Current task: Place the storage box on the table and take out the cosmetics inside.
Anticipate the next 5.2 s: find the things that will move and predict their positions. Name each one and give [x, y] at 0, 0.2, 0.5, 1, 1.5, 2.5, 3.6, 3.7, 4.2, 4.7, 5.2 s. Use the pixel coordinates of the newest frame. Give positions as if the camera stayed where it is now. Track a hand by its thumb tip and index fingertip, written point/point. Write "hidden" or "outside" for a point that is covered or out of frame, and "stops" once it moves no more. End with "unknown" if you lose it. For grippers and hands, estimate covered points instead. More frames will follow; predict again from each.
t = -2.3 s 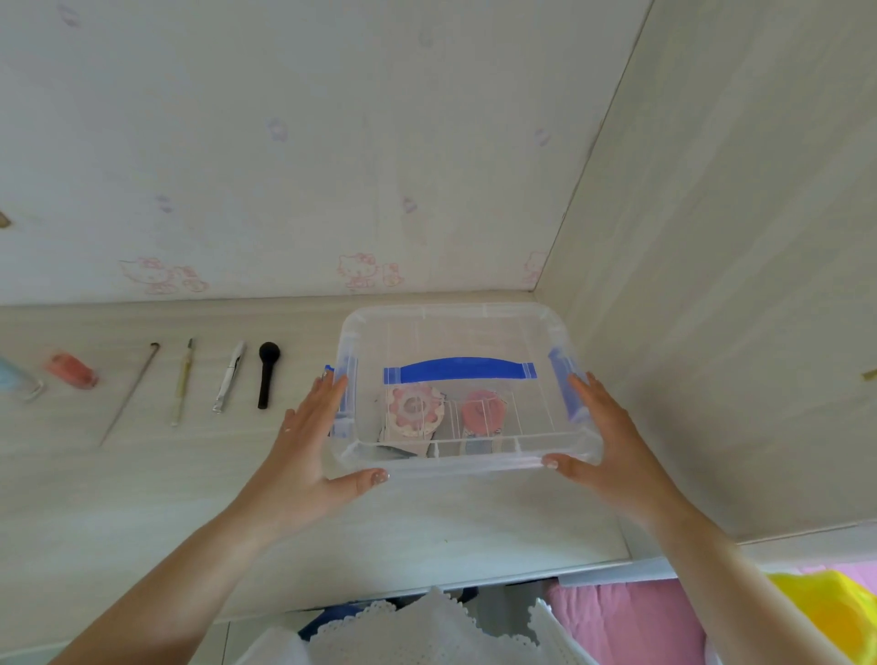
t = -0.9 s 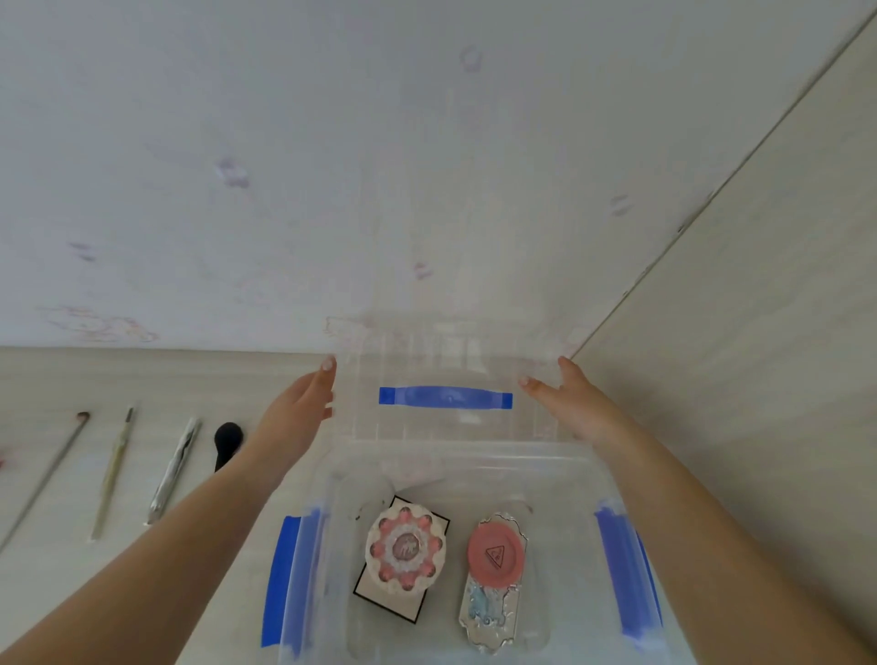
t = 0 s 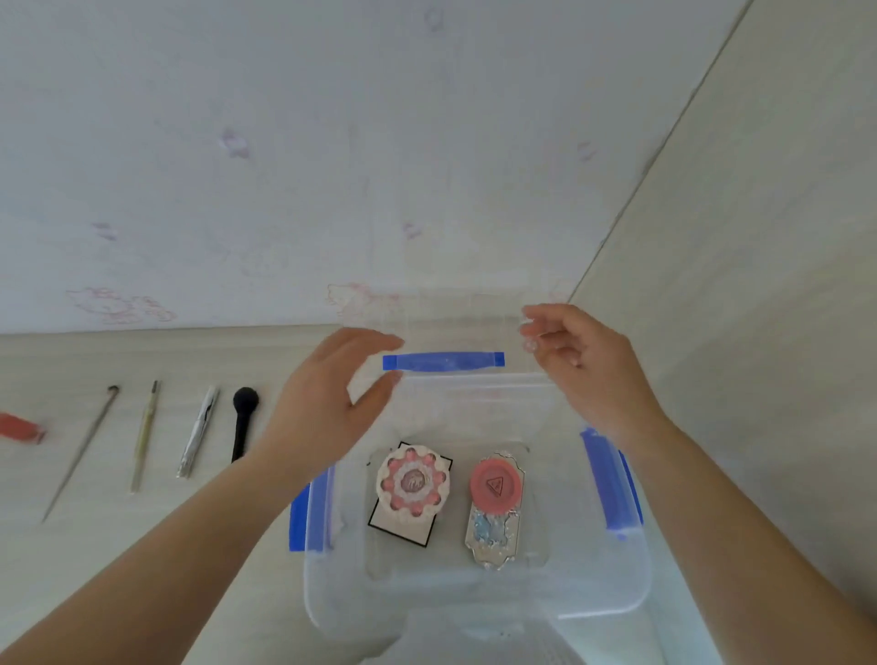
round cake-shaped compact: [412, 481] [412, 481] [436, 485] [436, 485] [265, 497] outside outside stops
round pink blush compact: [496, 485] [496, 485] [489, 486] [486, 475] [389, 473] outside outside stops
white rectangular palette with black edges: [403, 521] [403, 521] [403, 521] [403, 521] [403, 521] [403, 521] [403, 521] [403, 521] [403, 521] [417, 509] [422, 500]
ornate blue and silver palette: [493, 528] [493, 528] [493, 528] [493, 528] [493, 528] [493, 528] [493, 528] [493, 528] [493, 528] [493, 515] [477, 503]
left hand: [398, 365]/[404, 338] [445, 488]/[464, 428] [422, 525]/[443, 457] [422, 506]/[452, 442] [292, 545]/[282, 409] outside outside [3, 498]/[19, 421] [455, 487]/[435, 427] [432, 494]/[400, 487] [427, 486]/[404, 478]
right hand: [530, 343]/[520, 314] [488, 431]/[475, 401] [506, 521]/[485, 455] [500, 500]/[490, 455] [374, 523]/[361, 406] outside outside [44, 474]/[61, 418] [506, 463]/[510, 487] [506, 505]/[511, 504] [483, 486]/[493, 495]

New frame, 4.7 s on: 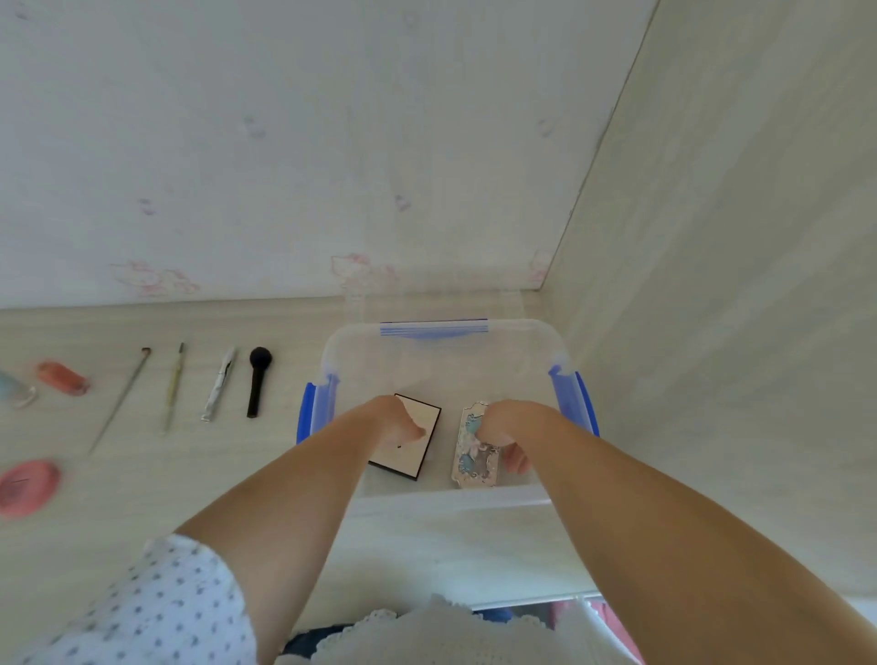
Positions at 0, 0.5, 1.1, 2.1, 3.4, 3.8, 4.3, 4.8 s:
white rectangular palette with black edges: [408, 437] [414, 434] [427, 423] [129, 488] [152, 474] [151, 472] [107, 468] [107, 468]
ornate blue and silver palette: [476, 446] [462, 437] [462, 428] [153, 444] [169, 484] [171, 487] stops
left hand: [422, 426]/[395, 425] [418, 423]/[399, 421] [421, 416]/[414, 400] [78, 497]/[94, 473] [137, 510]/[93, 449] [123, 502]/[92, 452] [120, 371]/[98, 320] [327, 308]/[321, 292]
right hand: [487, 436]/[493, 440] [467, 423]/[477, 433] [467, 416]/[466, 428] [173, 413]/[187, 427] [176, 492]/[221, 471] [184, 494]/[231, 469] [171, 380]/[192, 356] [518, 271]/[508, 256]

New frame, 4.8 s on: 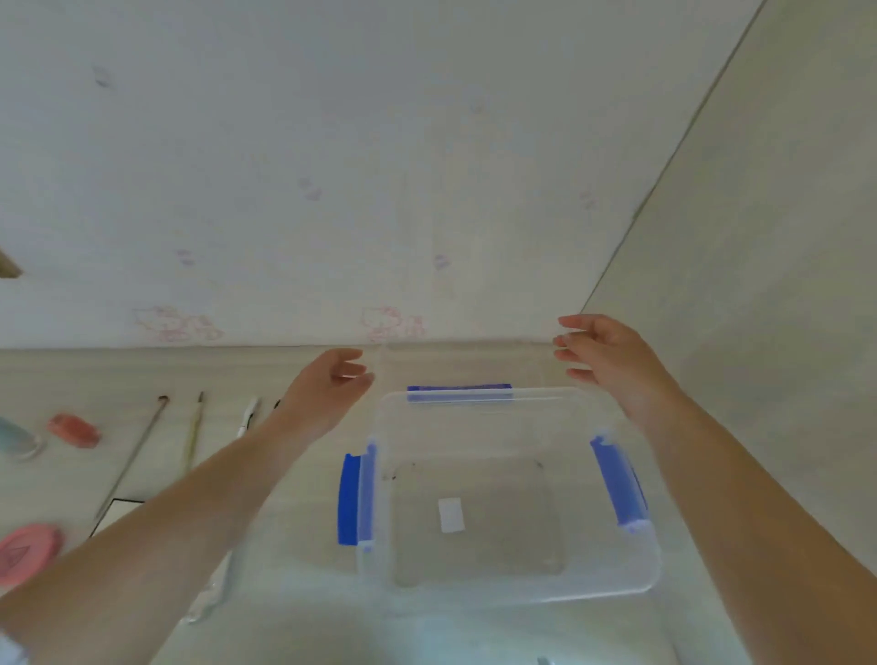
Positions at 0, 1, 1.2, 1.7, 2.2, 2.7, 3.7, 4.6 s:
clear plastic storage box with blue latches: [493, 500] [493, 500] [493, 500] [493, 500] [493, 500] [493, 500] [493, 500] [498, 527]
clear box lid with blue handle: [460, 391] [464, 384] [468, 373] [490, 331] [506, 372] [518, 457] [496, 485] [496, 485]
left hand: [369, 368]/[361, 349] [394, 349]/[383, 367] [387, 332]/[382, 353] [368, 302]/[367, 300] [329, 389]/[364, 369] [364, 455]/[378, 449] [370, 513]/[381, 484] [382, 514]/[388, 490]
right hand: [566, 339]/[555, 323] [543, 370]/[541, 369] [562, 365]/[560, 350] [615, 324]/[611, 316] [680, 386]/[653, 367] [721, 467]/[658, 431] [632, 519]/[623, 469] [626, 518]/[618, 487]

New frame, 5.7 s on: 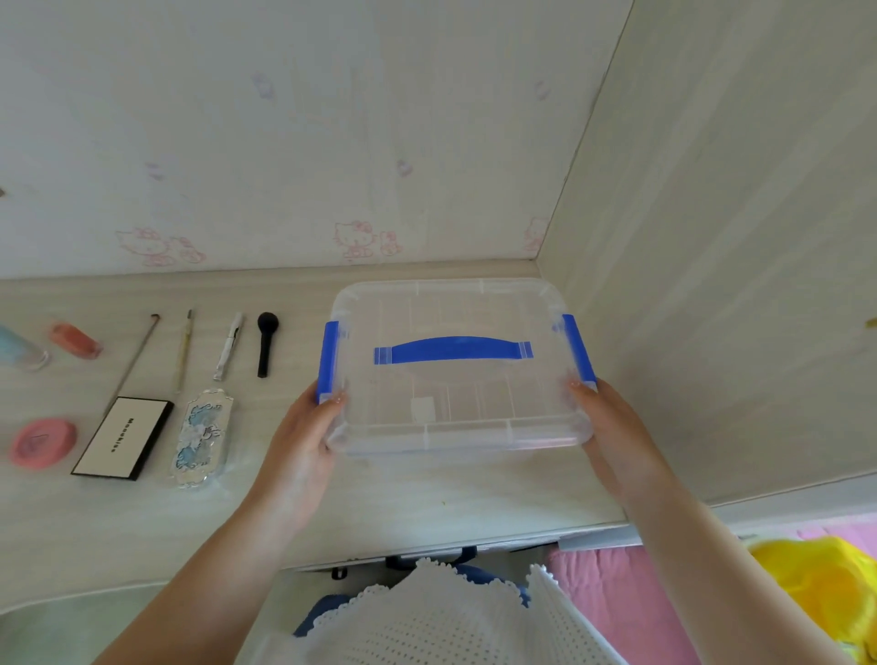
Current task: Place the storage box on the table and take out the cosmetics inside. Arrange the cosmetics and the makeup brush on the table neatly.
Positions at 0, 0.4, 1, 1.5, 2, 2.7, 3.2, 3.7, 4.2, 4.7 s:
clear plastic storage box with blue latches: [455, 395] [432, 318] hidden hidden hidden hidden hidden hidden hidden hidden
clear box lid with blue handle: [454, 357] [426, 208] hidden hidden hidden hidden hidden hidden hidden hidden
left hand: [347, 394]/[358, 377] [241, 207]/[300, 192] unknown
right hand: [566, 378]/[554, 369] [605, 292]/[572, 219] unknown

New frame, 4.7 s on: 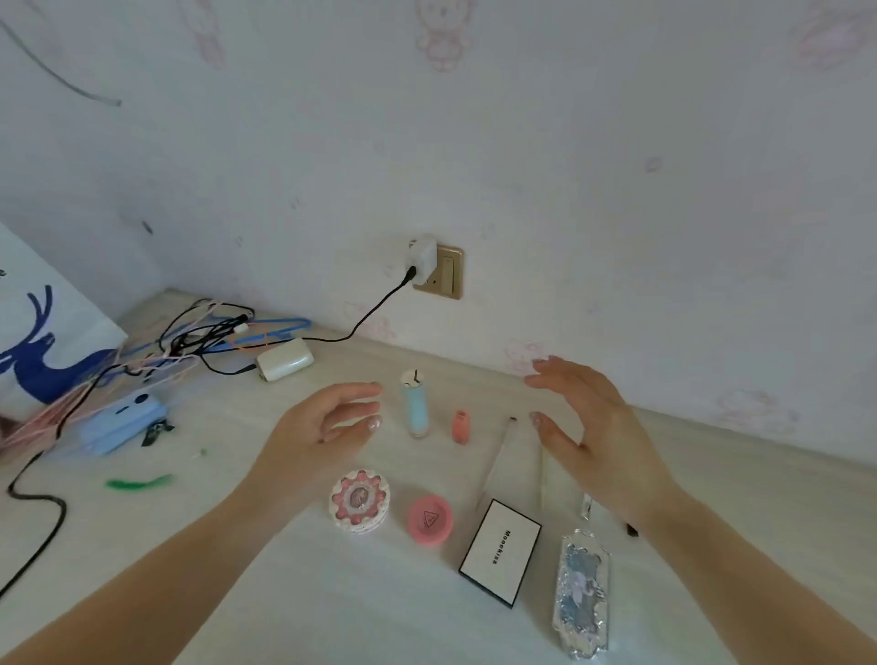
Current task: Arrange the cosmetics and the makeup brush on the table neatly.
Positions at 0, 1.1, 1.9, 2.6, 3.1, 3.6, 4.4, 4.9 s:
light blue pump bottle: [417, 409] [417, 409] [412, 401] [352, 405] [352, 392] stops
light blue bottle cap with gold top: [412, 381] [412, 381] [410, 377] [379, 397] [385, 411] stops
coral lip gloss cap with applicator: [462, 418] [462, 418] [462, 418] [462, 418] hidden hidden [465, 419] [472, 434]
left hand: [375, 420]/[386, 392] [360, 493]/[356, 478] [416, 408]/[418, 384] [358, 408]/[356, 399] [362, 390]/[356, 378] [367, 395]/[332, 353] [461, 441]/[458, 404] [463, 441]/[467, 425]
right hand: [535, 414]/[521, 383] [425, 514]/[423, 474] [391, 386]/[413, 376] [377, 400]/[384, 381] [386, 403]/[388, 371] [388, 405]/[388, 366] [463, 423]/[458, 408] [461, 423]/[473, 432]

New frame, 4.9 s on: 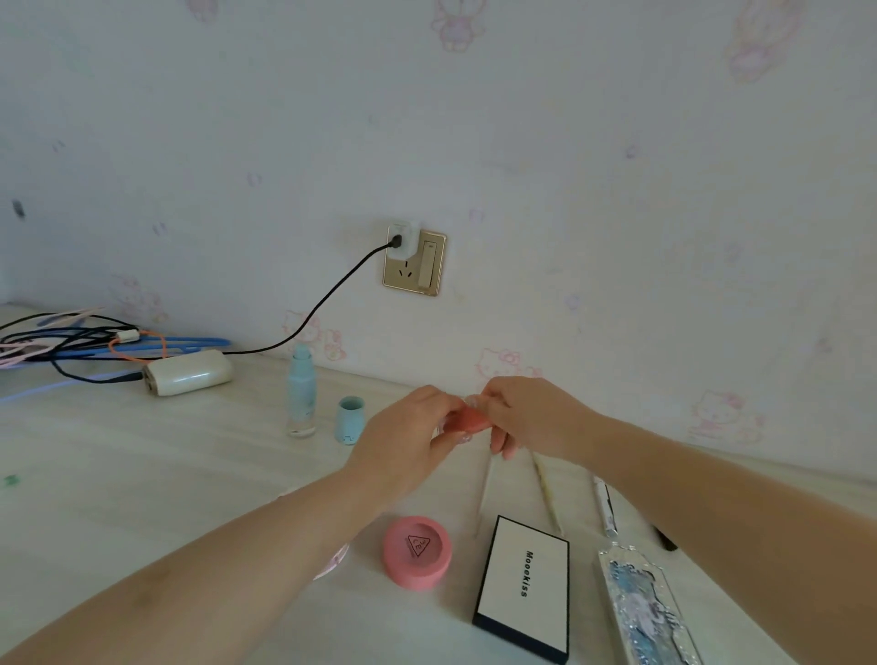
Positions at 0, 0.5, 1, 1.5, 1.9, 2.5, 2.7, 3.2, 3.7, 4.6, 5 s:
coral lip gloss bottle: [462, 421] [440, 421] [413, 426] [392, 425] [387, 446] [380, 436] stops
coral lip gloss cap with applicator: [482, 411] [467, 421] [441, 422] [466, 417] [432, 426] [400, 425] stops
thin pale pink makeup brush: [485, 494] [485, 494] [485, 494] [485, 494] [485, 494] [485, 494] [485, 494] [485, 494] [466, 471] [272, 594] [226, 615]
left hand: [467, 427]/[468, 411] [447, 424]/[451, 407] [419, 431]/[422, 415] [393, 435]/[396, 427] [388, 459]/[385, 457] [391, 450]/[380, 447] [377, 451]/[357, 460] [444, 486]/[444, 471] [455, 461]/[456, 463] [211, 582]/[201, 604] [155, 593]/[153, 611]
right hand: [469, 395]/[477, 418] [451, 409]/[470, 434] [439, 423]/[445, 423] [469, 424]/[460, 418] [417, 435]/[429, 423] [393, 427]/[405, 416] [405, 426]/[439, 404] [510, 462]/[477, 450] [496, 464]/[498, 469] [355, 599]/[345, 612] [322, 627]/[309, 626]

